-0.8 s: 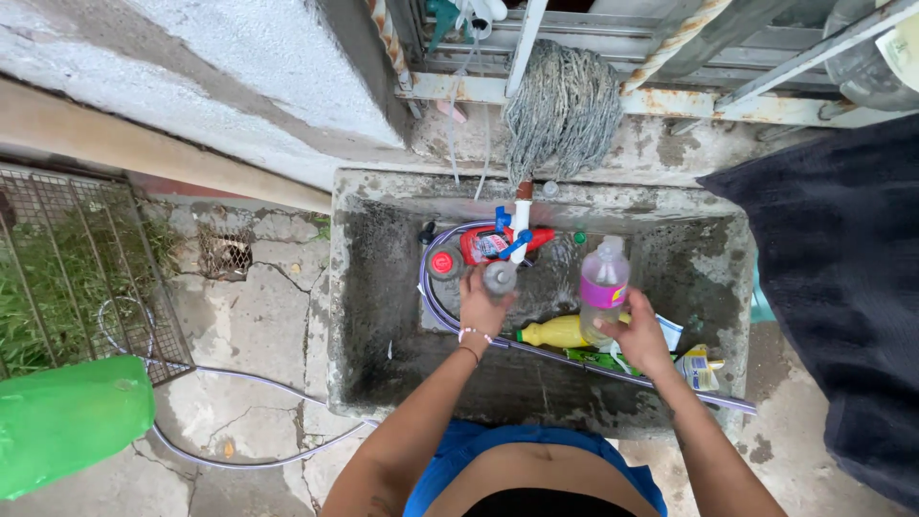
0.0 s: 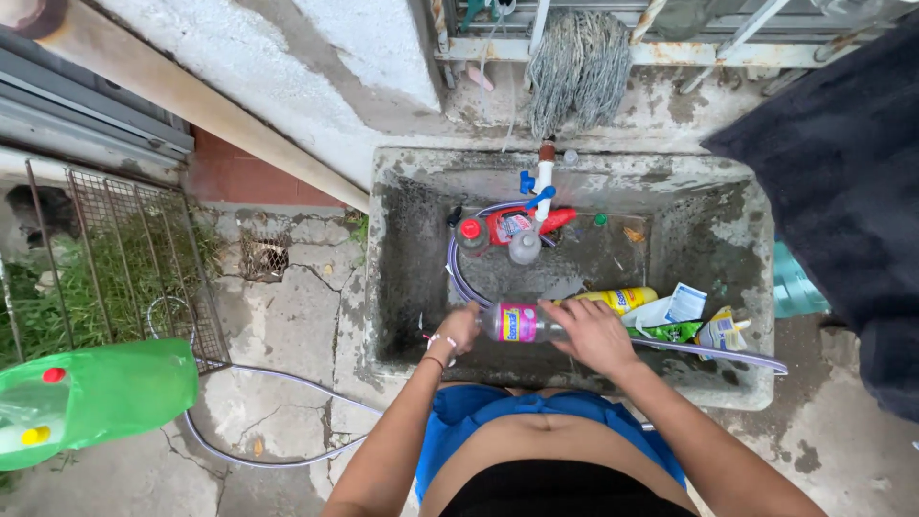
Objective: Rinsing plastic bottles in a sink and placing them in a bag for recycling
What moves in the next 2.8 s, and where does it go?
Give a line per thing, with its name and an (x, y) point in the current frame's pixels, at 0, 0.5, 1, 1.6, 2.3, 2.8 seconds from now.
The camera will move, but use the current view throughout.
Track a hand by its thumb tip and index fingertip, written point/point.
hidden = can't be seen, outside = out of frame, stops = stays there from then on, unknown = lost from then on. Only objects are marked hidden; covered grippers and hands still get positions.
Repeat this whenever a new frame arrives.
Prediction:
clear plastic bottle with pink label: (526, 323) (524, 312) (527, 311) (550, 283) (520, 316) (502, 368)
left hand: (479, 324)/(475, 314) (483, 325)/(485, 322) (480, 288)/(473, 307) (522, 301)/(503, 274) (538, 349)/(536, 299) (516, 388)/(545, 357)
right hand: (555, 345)/(546, 308) (563, 327)/(545, 297) (563, 350)/(552, 298) (557, 333)/(565, 267) (576, 237)/(602, 271) (583, 274)/(619, 299)

